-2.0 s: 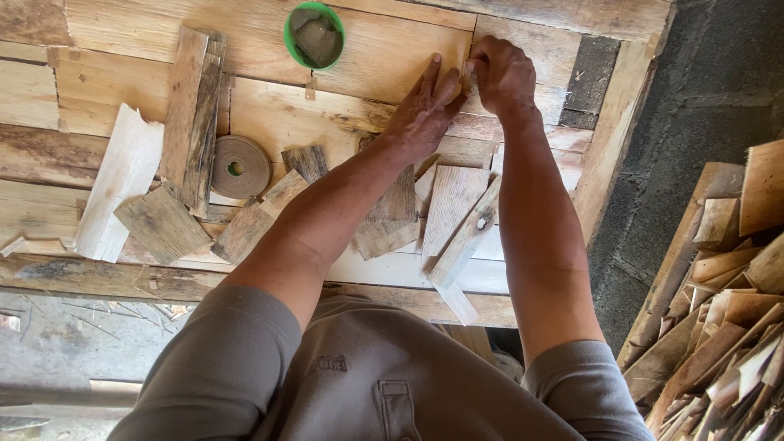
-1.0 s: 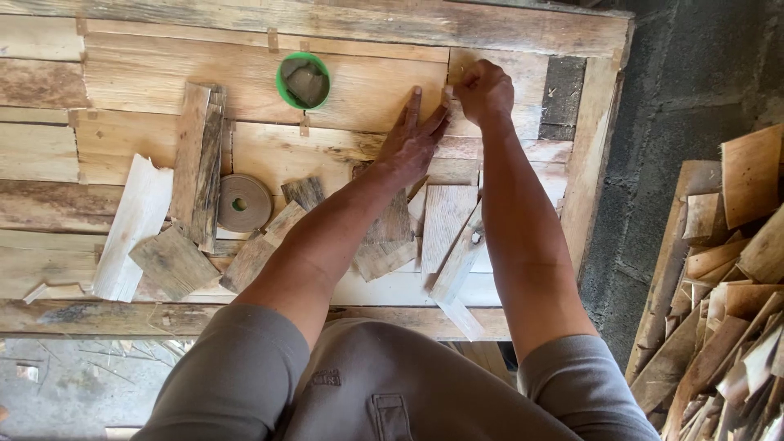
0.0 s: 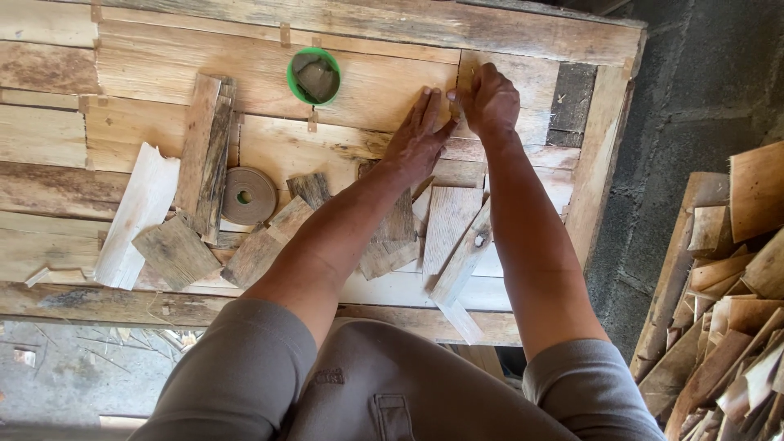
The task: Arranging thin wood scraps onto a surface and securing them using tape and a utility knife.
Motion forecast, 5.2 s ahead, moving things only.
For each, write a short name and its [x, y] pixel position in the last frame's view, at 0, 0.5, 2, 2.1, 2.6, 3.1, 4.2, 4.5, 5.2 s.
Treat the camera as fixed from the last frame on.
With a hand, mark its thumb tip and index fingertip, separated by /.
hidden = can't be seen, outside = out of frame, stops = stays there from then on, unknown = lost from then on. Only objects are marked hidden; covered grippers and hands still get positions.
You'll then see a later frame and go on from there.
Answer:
wide brown wood scrap with dark streaks: [202, 156] [202, 156] [202, 156] [202, 156] [202, 156] [202, 156] [202, 156] [166, 170] [110, 189]
narrow gray weathered wood strip: [220, 163] [220, 163] [220, 163] [220, 163] [220, 163] [220, 163] [220, 163] [216, 151] [241, 136]
left hand: [439, 144]/[460, 113] [442, 146]/[459, 113] [433, 167]/[451, 127] [425, 187]/[438, 149] [309, 294]/[300, 275] [270, 305]/[257, 290] [217, 248]/[224, 257] [205, 223]/[189, 208] [197, 174]/[204, 175]
right hand: [448, 92]/[475, 89] [447, 110]/[475, 86] [450, 121]/[473, 83] [451, 122]/[474, 84] [468, 122]/[481, 75] [463, 125]/[470, 78] [404, 210]/[405, 212] [385, 269]/[383, 268] [356, 281]/[357, 274]

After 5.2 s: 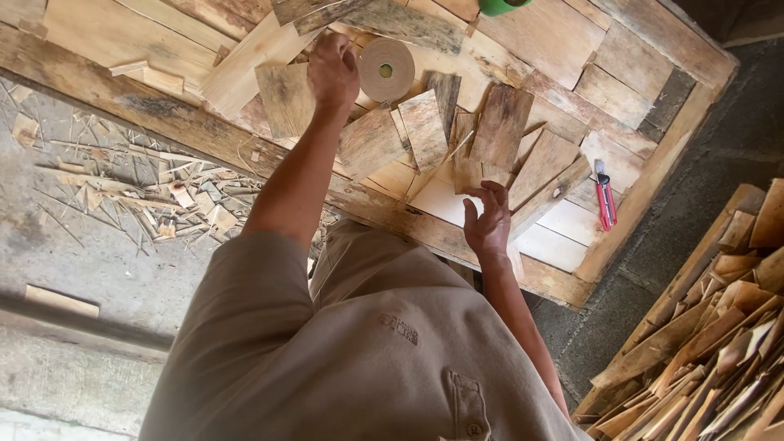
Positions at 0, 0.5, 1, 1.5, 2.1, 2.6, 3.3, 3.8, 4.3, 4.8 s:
red utility knife: [604, 196] [604, 196] [604, 196] [606, 191] [606, 208] [554, 166] [431, 110] [419, 98] [413, 90] [410, 86]
left hand: [341, 46]/[349, 50] [353, 35]/[357, 36] [355, 68]/[347, 64] [358, 80]/[364, 75] [369, 40]/[384, 46] [365, 46]/[370, 49] [382, 71]/[372, 69] [377, 66]/[385, 57] [381, 70]/[388, 55] [378, 73]/[391, 54]
right hand: [468, 200]/[471, 194] [543, 224]/[554, 217] [595, 215]/[638, 199] [595, 207]/[632, 188] [595, 219]/[612, 220] [543, 177]/[551, 168] [439, 131]/[444, 120] [441, 114]/[434, 100] [438, 108]/[426, 84] [436, 106]/[424, 82]

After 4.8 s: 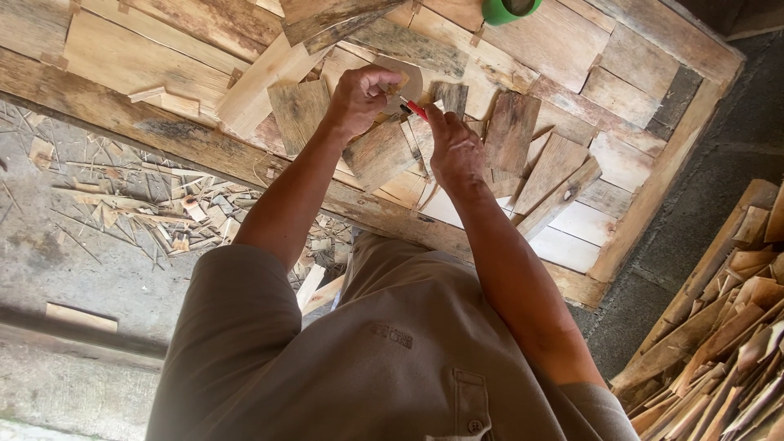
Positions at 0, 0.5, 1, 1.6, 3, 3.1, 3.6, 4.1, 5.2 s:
red utility knife: [419, 111] [422, 111] [433, 94] [438, 100] [428, 123] [428, 122] [426, 119] [423, 118] [449, 114]
roll of brown paper tape: [393, 83] [392, 81] [395, 84] [402, 87] [405, 93] [405, 93] [407, 94] [408, 96] [412, 100]
left hand: [386, 97]/[399, 79] [385, 100]/[396, 70] [394, 109]/[395, 76] [395, 105]/[392, 90] [394, 90]/[403, 84] [396, 91]/[405, 84] [397, 95]/[409, 81] [401, 100]/[416, 85] [405, 112]/[405, 106]
right hand: [445, 129]/[432, 105] [441, 136]/[437, 103] [416, 113]/[426, 106] [428, 118]/[435, 117] [438, 136]/[438, 128] [438, 134]/[438, 126] [436, 133]/[438, 127] [441, 135]/[438, 128] [441, 133]/[445, 131]

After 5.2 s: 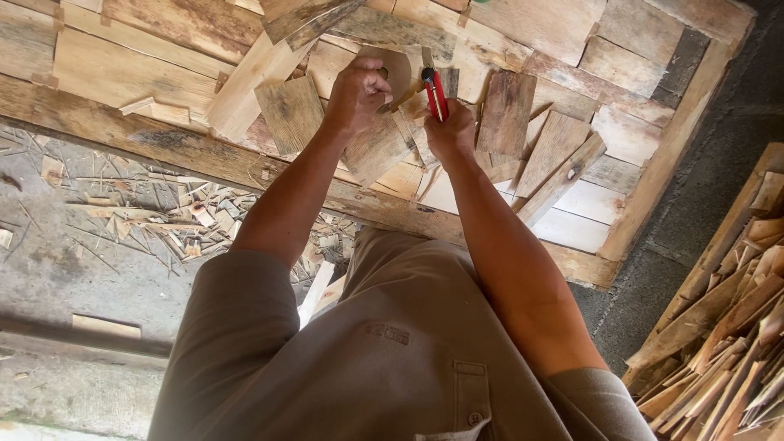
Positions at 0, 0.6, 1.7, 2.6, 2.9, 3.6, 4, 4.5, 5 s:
red utility knife: [435, 94] [448, 94] [456, 104] [477, 102] [472, 101] [434, 107] [434, 105] [422, 105] [450, 112]
short strip of brown tape: hidden hidden hidden [376, 91] [389, 79] [404, 78] [404, 81] [397, 84] [389, 92]
left hand: [390, 95]/[389, 89] [370, 54]/[371, 57] [376, 109]/[372, 106] [380, 85]/[383, 70] [390, 65]/[387, 65] [399, 84]/[410, 67] [395, 94]/[413, 73] [390, 94]/[408, 77] [387, 94]/[394, 77]
right hand: [429, 114]/[432, 111] [441, 115]/[445, 114] [450, 122]/[454, 116] [464, 119]/[466, 115] [463, 116]/[466, 115] [447, 117]/[445, 109] [445, 116]/[445, 108] [436, 117]/[438, 114] [457, 124]/[459, 117]

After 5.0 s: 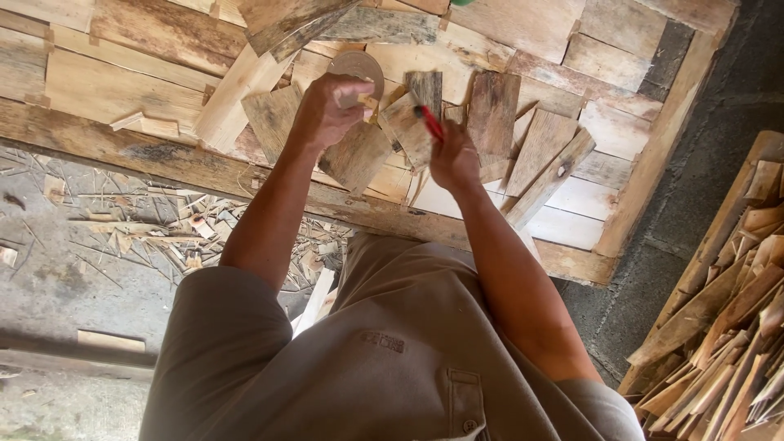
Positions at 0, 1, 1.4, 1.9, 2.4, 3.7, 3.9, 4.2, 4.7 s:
red utility knife: [431, 123] [449, 169] stops
short strip of brown tape: [369, 107] [453, 133] [476, 114] [490, 32] outside outside outside outside outside
left hand: [367, 109]/[373, 92] [448, 128]/[448, 121] [467, 95]/[465, 109] [497, 28]/[485, 33] outside outside outside outside outside
right hand: [438, 134]/[440, 127] [464, 138]/[461, 130] [490, 113]/[490, 111] [501, 30]/[503, 29] outside outside outside outside outside

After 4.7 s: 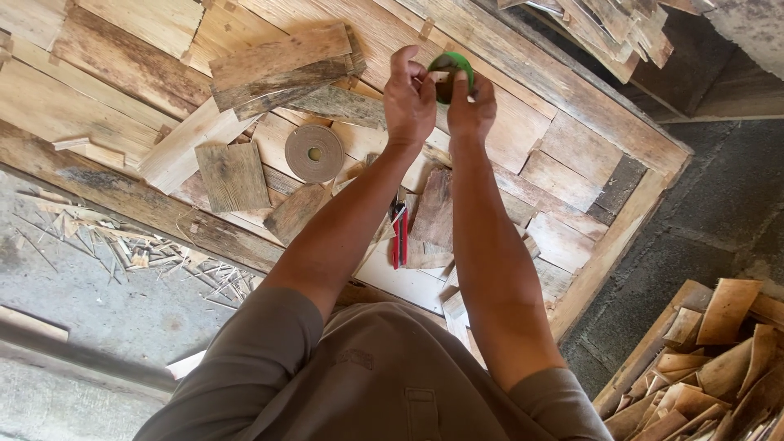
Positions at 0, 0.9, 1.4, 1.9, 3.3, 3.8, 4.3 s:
short strip of brown tape: [440, 77] [531, 193] [532, 184] [533, 182] [531, 182] [529, 182] hidden
left hand: [424, 73]/[417, 47] [527, 196]/[521, 176] [510, 207]/[522, 180] [514, 204]/[531, 181] [508, 198]/[525, 178] [505, 221]/[519, 203] [377, 267]/[377, 257]
right hand: [463, 74]/[467, 76] [547, 198]/[547, 198] [541, 181]/[545, 179] [535, 176]/[542, 177] [527, 179]/[556, 172] [536, 186]/[556, 164] [480, 179]/[487, 177]

